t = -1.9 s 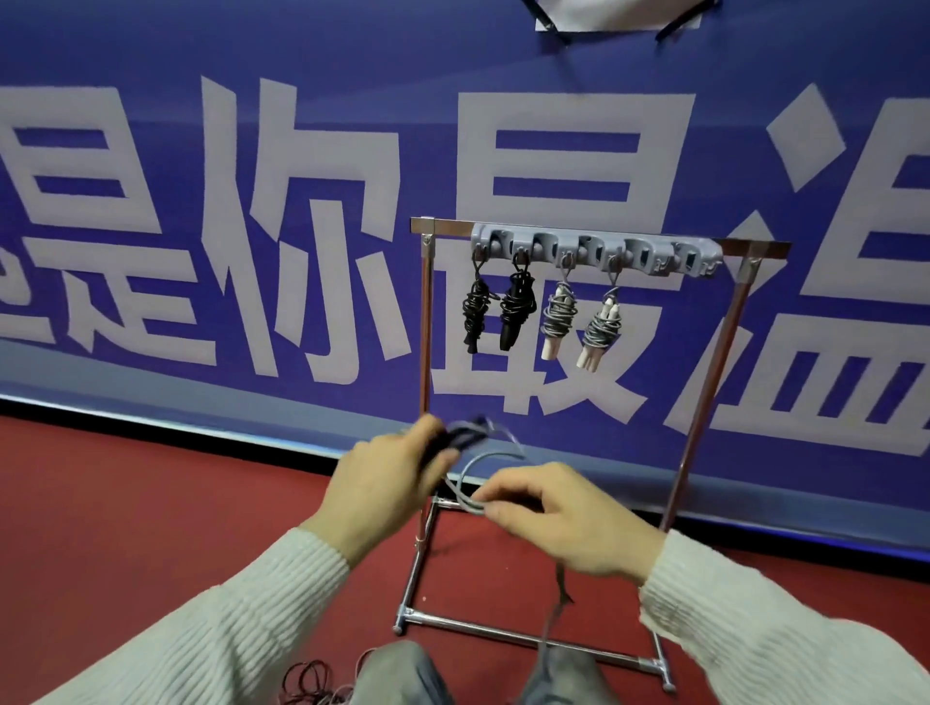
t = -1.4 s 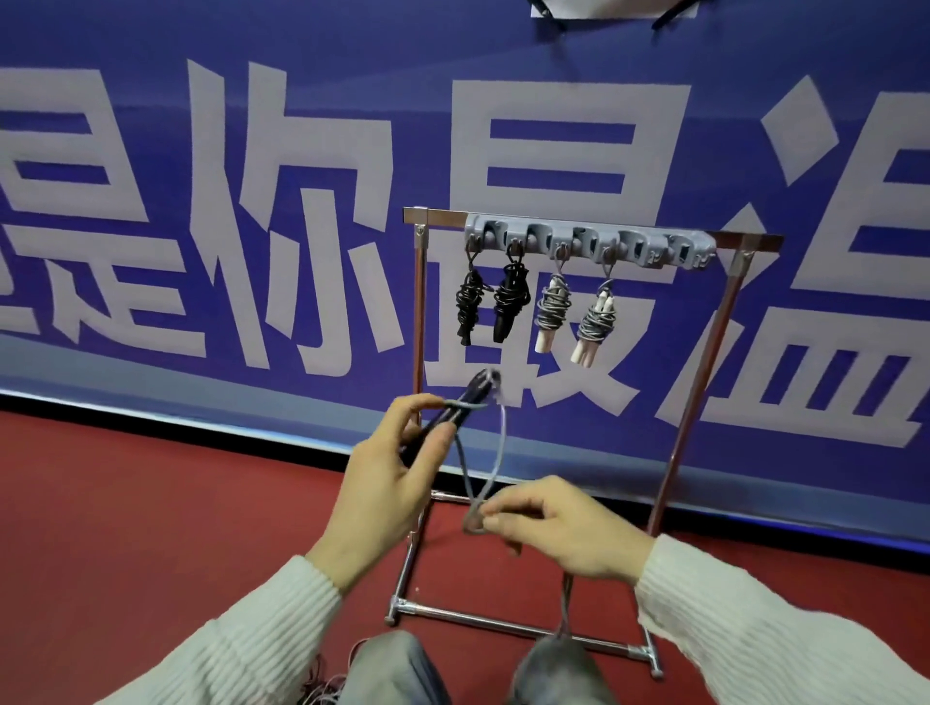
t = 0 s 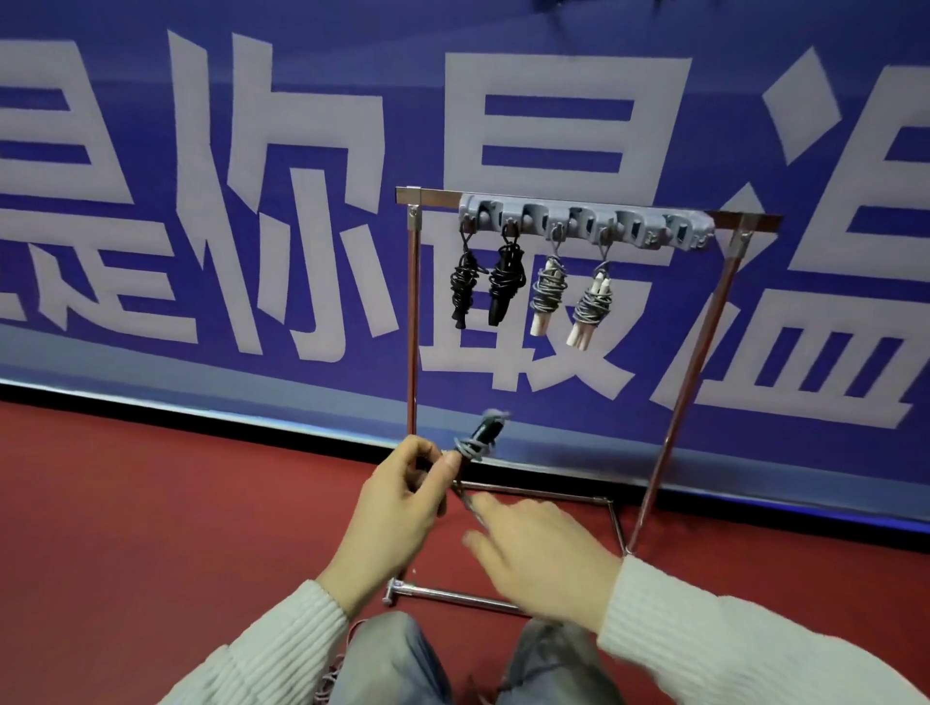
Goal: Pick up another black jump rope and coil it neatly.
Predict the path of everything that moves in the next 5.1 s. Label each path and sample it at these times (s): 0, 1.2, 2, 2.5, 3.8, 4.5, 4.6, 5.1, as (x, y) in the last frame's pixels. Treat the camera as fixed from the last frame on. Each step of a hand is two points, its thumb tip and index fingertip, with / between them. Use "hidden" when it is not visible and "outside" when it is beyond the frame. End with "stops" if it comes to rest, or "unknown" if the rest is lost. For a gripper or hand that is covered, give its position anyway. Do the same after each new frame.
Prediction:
black-handled jump rope with gray cord: (465, 451) (488, 535) (487, 559) (458, 473) (508, 571) (492, 567) (490, 583) (400, 445)
left hand: (459, 454)/(445, 475) (483, 526)/(466, 531) (470, 540)/(463, 529) (427, 466)/(418, 475) (448, 537)/(448, 518) (489, 525)/(492, 520) (499, 545)/(503, 514) (369, 432)/(366, 437)
right hand: (464, 530)/(468, 523) (478, 525)/(474, 502) (474, 505)/(493, 517) (468, 582)/(480, 580) (494, 569)/(487, 555) (512, 456)/(497, 451) (508, 448)/(492, 450) (487, 565)/(492, 576)

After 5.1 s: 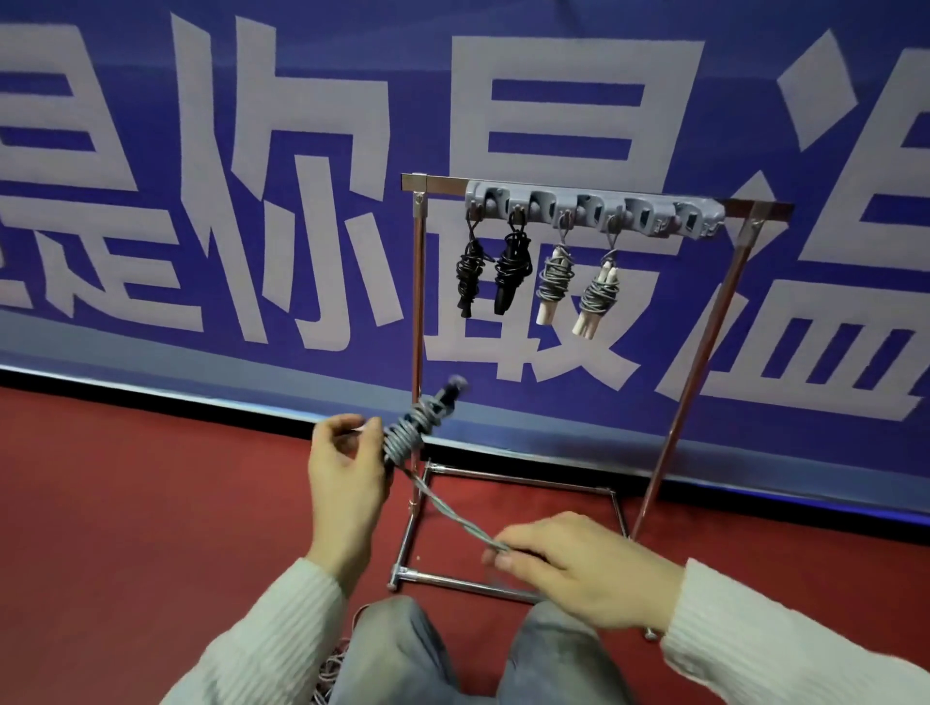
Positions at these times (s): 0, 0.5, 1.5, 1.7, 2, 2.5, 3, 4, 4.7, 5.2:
black-handled jump rope with gray cord: (407, 432) (468, 480) (430, 457) (499, 571) (450, 464) (491, 536) (489, 500) (480, 546) (488, 494) (480, 501)
left hand: (375, 419)/(373, 423) (421, 444)/(428, 435) (445, 463)/(423, 445) (497, 577)/(503, 547) (445, 446)/(467, 444) (473, 520)/(511, 503) (480, 525)/(488, 468) (476, 470)/(487, 454) (480, 497)/(500, 461) (491, 489)/(498, 460)
right hand: (494, 550)/(497, 562) (511, 506)/(501, 522) (511, 524)/(502, 526) (519, 485)/(518, 481) (501, 506)/(488, 521) (506, 496)/(504, 491) (484, 475)/(481, 483) (492, 484)/(491, 472) (491, 495)/(473, 478) (498, 488)/(478, 469)

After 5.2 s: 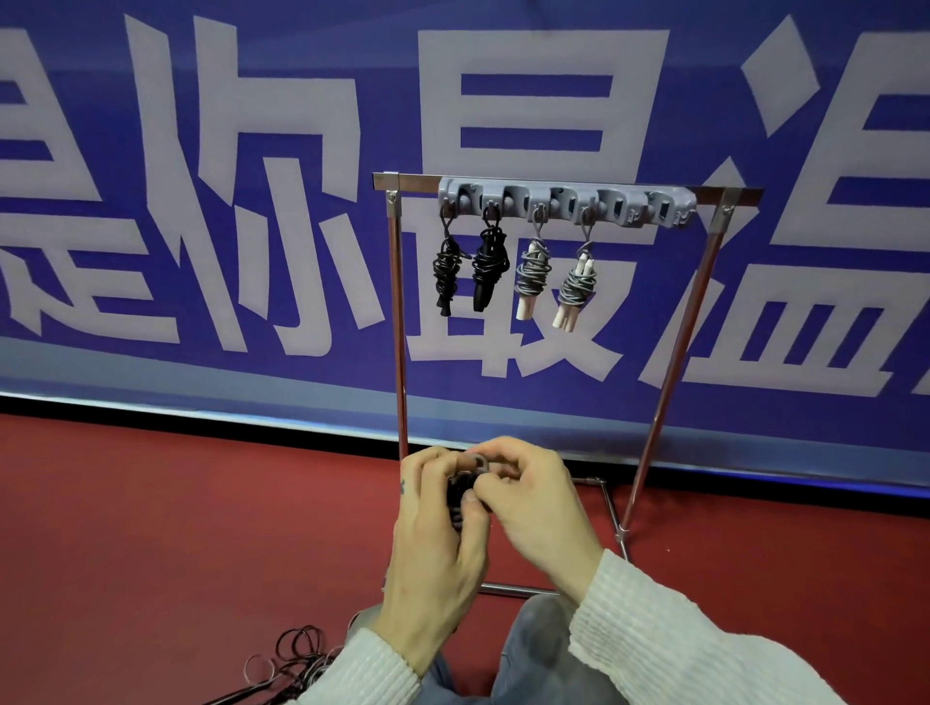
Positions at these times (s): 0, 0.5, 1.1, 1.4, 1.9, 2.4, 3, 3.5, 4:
black-handled jump rope with gray cord: (461, 501) (452, 543) (452, 538) (462, 538) (525, 438) (605, 346) (628, 266) (630, 269) (644, 242)
left hand: (471, 489)/(477, 459) (449, 459)/(464, 459) (456, 448)/(474, 438) (461, 457)/(480, 455) (540, 377)/(541, 370) (625, 290)/(632, 277) (641, 216)/(650, 217) (636, 217)/(637, 224) (616, 249)/(619, 246)
right hand: (479, 487)/(458, 469) (472, 466)/(461, 487) (481, 450)/(464, 456) (481, 466)/(474, 472) (553, 378)/(546, 374) (628, 279)/(629, 281) (646, 218)/(651, 216) (646, 224)/(649, 219) (620, 265)/(612, 261)

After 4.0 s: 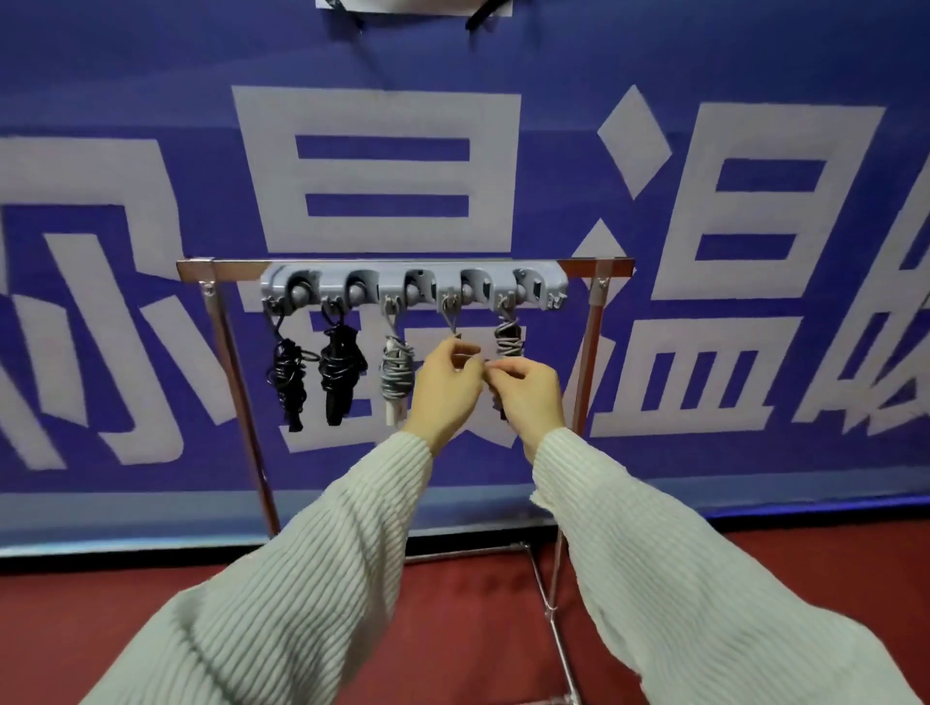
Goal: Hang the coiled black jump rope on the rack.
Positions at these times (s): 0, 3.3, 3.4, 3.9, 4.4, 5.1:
left hand: (477, 358)/(482, 350) outside outside outside outside (86, 605)/(116, 642)
right hand: (487, 370)/(478, 365) outside outside outside outside outside

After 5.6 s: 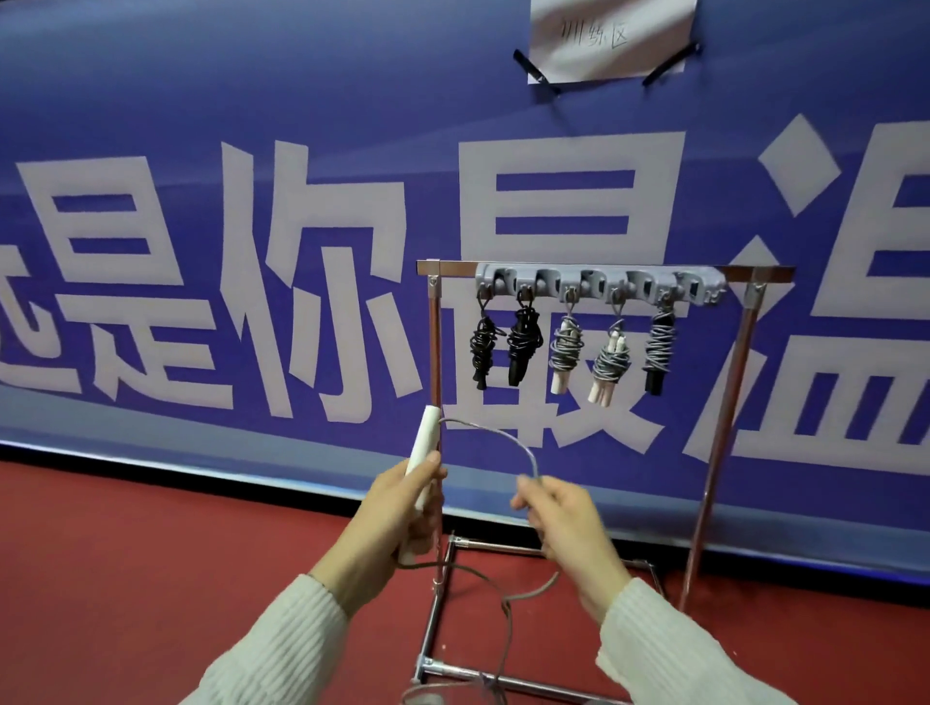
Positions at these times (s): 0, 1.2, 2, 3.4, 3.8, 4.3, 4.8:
white-handled jump rope with gray cord: (420, 480) (288, 383) (436, 424) (449, 510) (458, 502) (449, 516) (426, 463)
left hand: (435, 460)/(440, 478) (310, 376)/(308, 373) (460, 406)/(449, 410) (461, 472)/(469, 471) (433, 458)/(445, 455) (464, 460)/(479, 464) (434, 423)/(433, 411)
right hand: (518, 478)/(513, 509) (622, 632)/(616, 569) (445, 558)/(452, 543) (456, 511)/(457, 473) (489, 490)/(484, 478) (486, 524)/(441, 493) (488, 553)/(493, 473)

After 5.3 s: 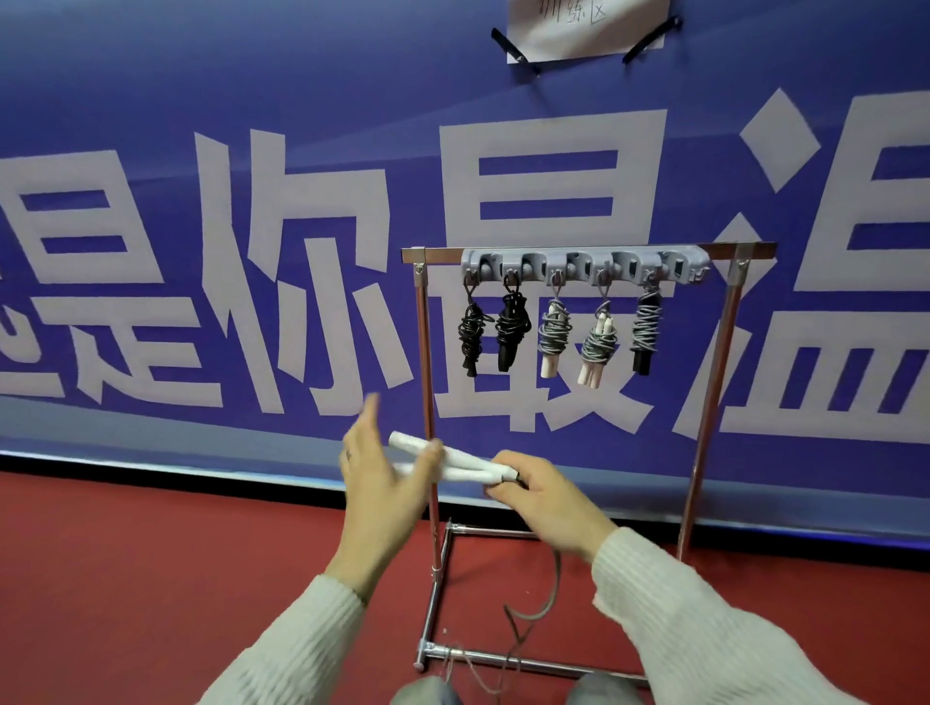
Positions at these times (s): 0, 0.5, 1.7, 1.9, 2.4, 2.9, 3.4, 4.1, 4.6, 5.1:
white-handled jump rope with gray cord: (453, 462) (445, 460) (482, 520) (516, 586) (469, 500) (490, 520) (508, 606) (518, 611) (457, 494) (510, 566)
left hand: (431, 435)/(383, 397) (460, 449)/(452, 482) (486, 529)/(471, 513) (509, 595)/(512, 580) (478, 502)/(464, 500) (471, 534)/(470, 543) (497, 609)/(490, 610) (513, 603)/(508, 611) (445, 490)/(434, 518) (483, 571)/(473, 561)
right hand: (484, 485)/(493, 497) (510, 482)/(510, 488) (478, 561)/(502, 572) (492, 533)/(515, 531) (484, 555)/(504, 571) (477, 521)/(480, 555) (506, 575)/(509, 542) (494, 604)/(498, 573) (482, 575)/(488, 619) (480, 556)/(493, 575)

